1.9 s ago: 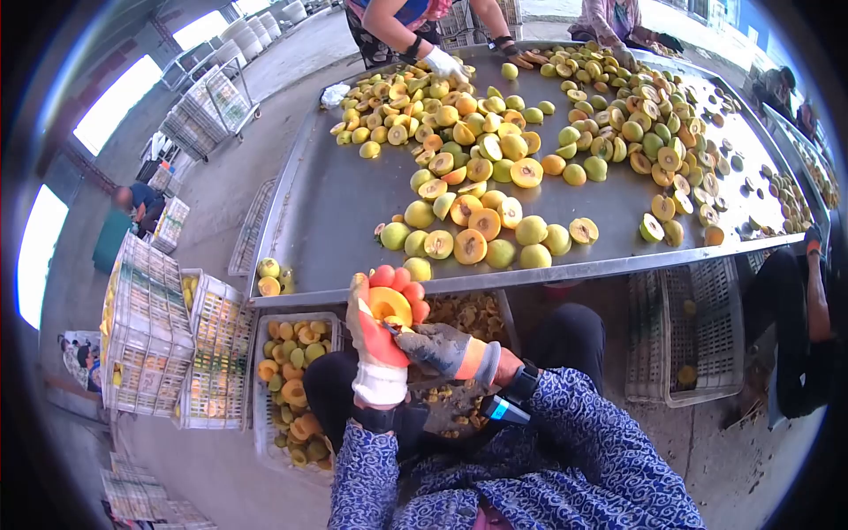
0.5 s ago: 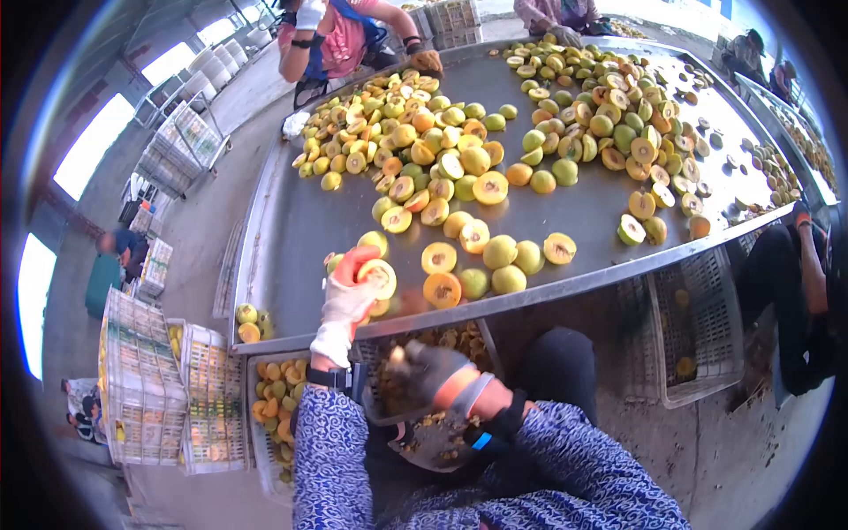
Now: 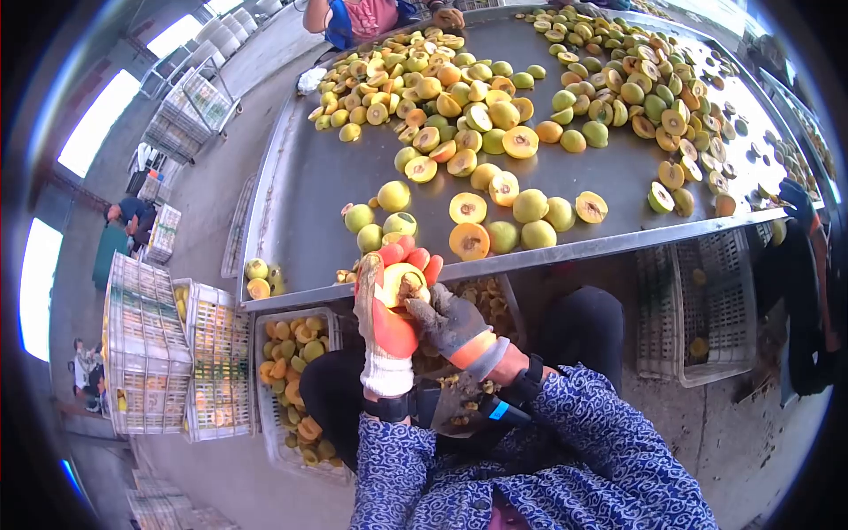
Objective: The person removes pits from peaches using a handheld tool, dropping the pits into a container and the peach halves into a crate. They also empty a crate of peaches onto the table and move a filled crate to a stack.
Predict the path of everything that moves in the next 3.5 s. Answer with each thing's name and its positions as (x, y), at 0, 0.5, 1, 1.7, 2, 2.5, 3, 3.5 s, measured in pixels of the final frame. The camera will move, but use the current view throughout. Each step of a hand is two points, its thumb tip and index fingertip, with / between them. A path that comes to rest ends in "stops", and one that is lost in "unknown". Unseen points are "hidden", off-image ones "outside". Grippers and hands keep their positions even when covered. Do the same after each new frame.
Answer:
metal pitting tool: (408, 290) (411, 302) (409, 306) (407, 293) (401, 302) (383, 301) hidden hidden
yellow peach half: (401, 284) (403, 293) (405, 293) (402, 282) (395, 287) (384, 291) (411, 287) (407, 316)
left hand: (366, 263)/(395, 253) (370, 269)/(396, 262) (379, 268)/(393, 263) (373, 266)/(386, 255) (370, 263)/(382, 258) (360, 255)/(383, 261) (395, 258)/(407, 261) (384, 289)/(413, 293)
right hand: (408, 305)/(411, 297) (406, 319)/(416, 311) (401, 333)/(397, 317) (397, 304)/(399, 299) (391, 317)/(388, 304) (383, 305)/(369, 322) (387, 306)/(367, 310) (397, 333)/(416, 358)

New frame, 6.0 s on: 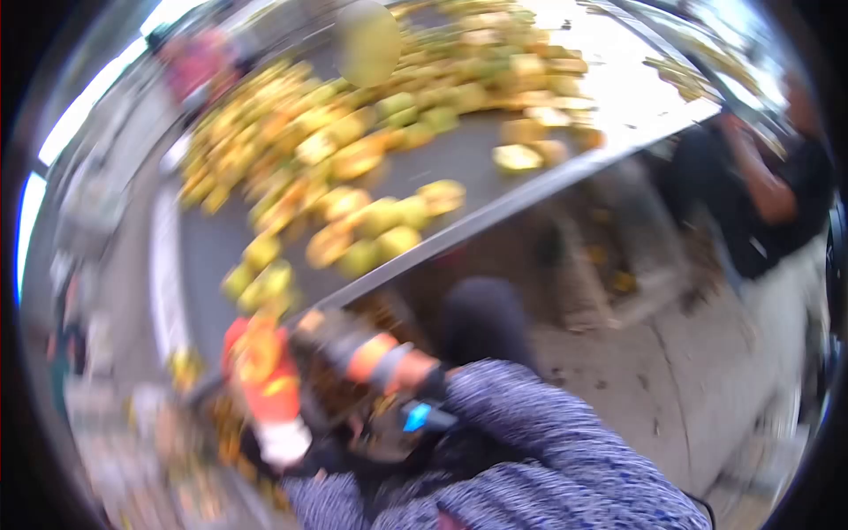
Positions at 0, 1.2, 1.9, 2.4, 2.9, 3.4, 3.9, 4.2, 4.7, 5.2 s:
metal pitting tool: (305, 322) (299, 315) (289, 366) (301, 368) (295, 370) (291, 374) (281, 371) (275, 376) (311, 356) (324, 329)
yellow peach half: (327, 245) (327, 245) (327, 245) (327, 245) (327, 245) (327, 245) (327, 245) (327, 245) (327, 245) (282, 285)
left hand: (256, 344)/(251, 327) (263, 361)/(259, 341) (243, 363)/(244, 349) (250, 356)/(263, 344) (244, 363)/(254, 350) (246, 362)/(258, 347) (258, 356)/(264, 342) (237, 359)/(258, 346) (220, 322)/(212, 304) (285, 286)/(282, 267)
right hand: (310, 353)/(299, 341) (292, 328)/(298, 333) (289, 382)/(305, 368) (294, 383)/(310, 377) (291, 384)/(306, 373) (283, 384)/(294, 392) (280, 371)/(302, 404) (281, 377)/(305, 404) (309, 352)/(310, 381) (320, 326)/(318, 348)

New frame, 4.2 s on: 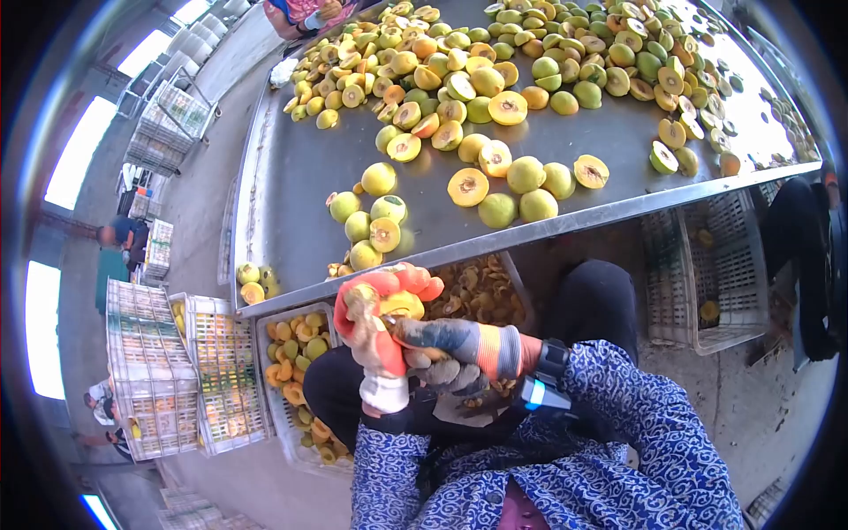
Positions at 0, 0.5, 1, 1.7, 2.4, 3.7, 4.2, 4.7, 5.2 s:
metal pitting tool: (394, 322) (422, 305) (447, 279) (411, 290) (395, 319) (397, 315) (389, 326) (401, 333) (370, 337)
yellow peach half: (468, 187) (468, 187) (415, 221) (348, 310) (379, 315) (384, 307) (386, 310) (390, 319) (368, 329)
left hand: (357, 295)/(385, 284) (328, 245)/(322, 224) (414, 222)/(414, 200) (339, 306)/(338, 275) (349, 308)/(359, 283) (351, 303)/(363, 275) (366, 297)/(378, 278) (366, 310)/(374, 287) (335, 313)/(355, 294)
right hand: (402, 324)/(422, 360) (421, 300)/(414, 331) (444, 275)/(433, 298) (399, 297)/(401, 305) (384, 340)/(392, 323) (388, 336)/(395, 317) (383, 331)/(383, 352) (389, 353)/(394, 363) (378, 340)/(393, 365)

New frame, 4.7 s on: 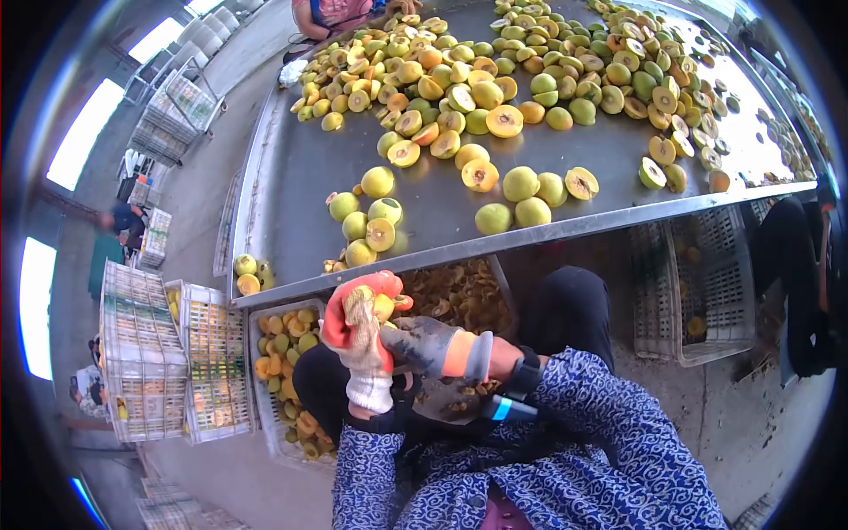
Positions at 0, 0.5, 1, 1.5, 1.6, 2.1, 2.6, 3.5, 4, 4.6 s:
metal pitting tool: (391, 325) (361, 326) (391, 305) (421, 296) (440, 267) (415, 271) (388, 305) (376, 324) (504, 92) (385, 205)
yellow peach half: (382, 307) (361, 314) (257, 270) hidden hidden hidden hidden hidden hidden hidden
yellow peach half: (480, 175) (480, 175) (480, 175) (453, 182) (412, 206) (382, 290) (377, 300) hidden hidden hidden
large yellow peach half: (505, 121) (505, 121) (505, 121) (505, 121) (505, 121) (505, 121) (505, 121) (505, 121) (505, 121) (387, 242)
left hand: (360, 298)/(368, 278) (330, 299)/(350, 284) (261, 271)/(251, 257) (447, 196)/(463, 175) (409, 222)/(428, 192) (377, 279)/(376, 254) (344, 288)/(366, 265) (257, 302)/(266, 298) (360, 253)/(357, 240) (339, 249)/(346, 229)
right hand: (378, 342)/(382, 353) (368, 328)/(381, 354) (390, 301)/(388, 332) (415, 294)/(408, 316) (434, 267)/(424, 287) (398, 281)/(396, 275) (379, 322)/(382, 315) (375, 331)/(385, 356) (498, 107)/(505, 101) (378, 234)/(390, 230)

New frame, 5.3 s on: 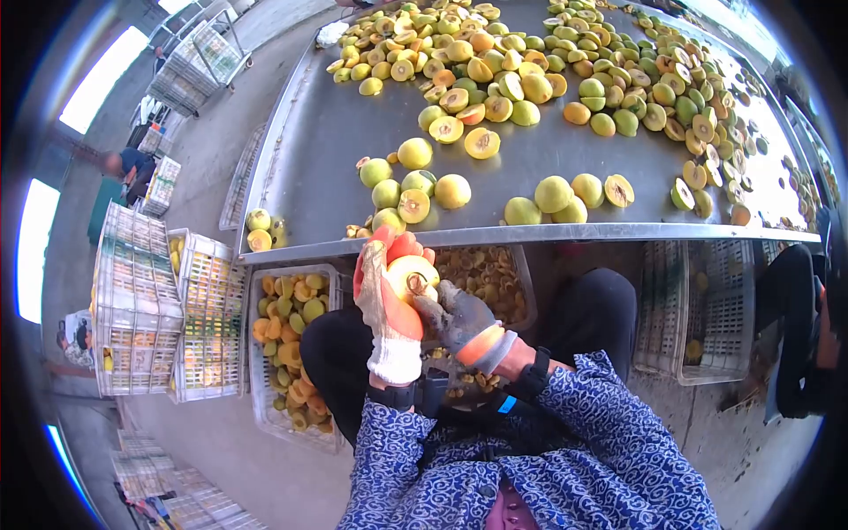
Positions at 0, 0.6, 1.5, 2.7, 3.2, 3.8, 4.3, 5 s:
metal pitting tool: (424, 288) (422, 295) hidden hidden hidden hidden (472, 251) hidden
large yellow peach half: (412, 280) (410, 285) (408, 271) hidden hidden (503, 219) (465, 232) (481, 230)
left hand: (372, 245)/(387, 232) (374, 248)/(384, 235) (392, 251)/(403, 231) unknown
right hand: (416, 300)/(428, 300) (411, 303)/(416, 312) (435, 270)/(417, 260) unknown

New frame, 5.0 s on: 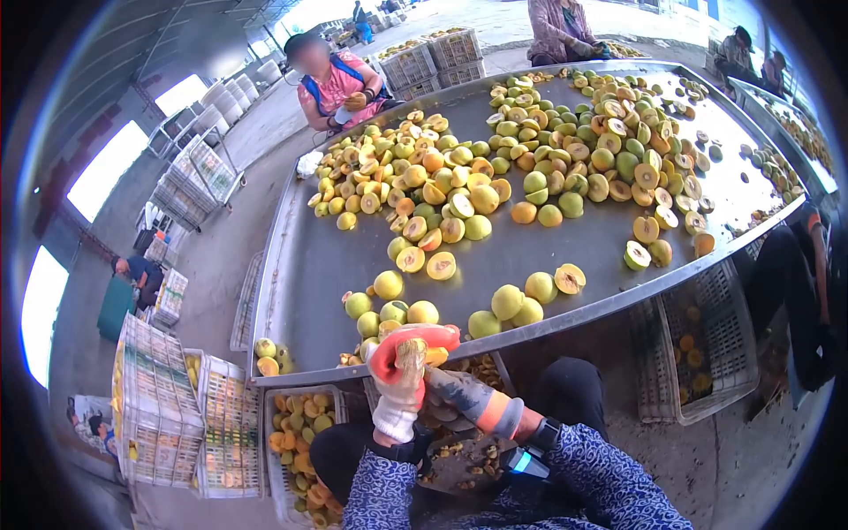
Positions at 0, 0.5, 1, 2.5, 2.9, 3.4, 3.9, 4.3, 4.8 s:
metal pitting tool: hidden hidden (445, 331) (434, 380) (445, 377) (433, 354) (402, 398) (402, 404) (413, 364)
large yellow peach half: (432, 355) (429, 367) (273, 407) hidden hidden hidden hidden hidden hidden
yellow-green peach half: (570, 278) (570, 278) (570, 278) (570, 278) (446, 299) (404, 373) (388, 394) (390, 398) (403, 389)
left hand: (420, 343)/(438, 338) (417, 358)/(427, 347) (240, 391)/(251, 380) (423, 340)/(427, 329) (437, 304)/(446, 289) (378, 380)/(381, 346) (350, 382)/(361, 358) (354, 383)/(361, 361) (391, 384)/(397, 367)
right hand: (430, 371)/(427, 395) (424, 381)/(419, 403) (446, 341)/(454, 335) (429, 388)/(442, 387) (441, 373)/(449, 376) (412, 374)/(412, 368) (396, 408)/(405, 404) (394, 412)/(404, 407) (409, 373)/(409, 380)

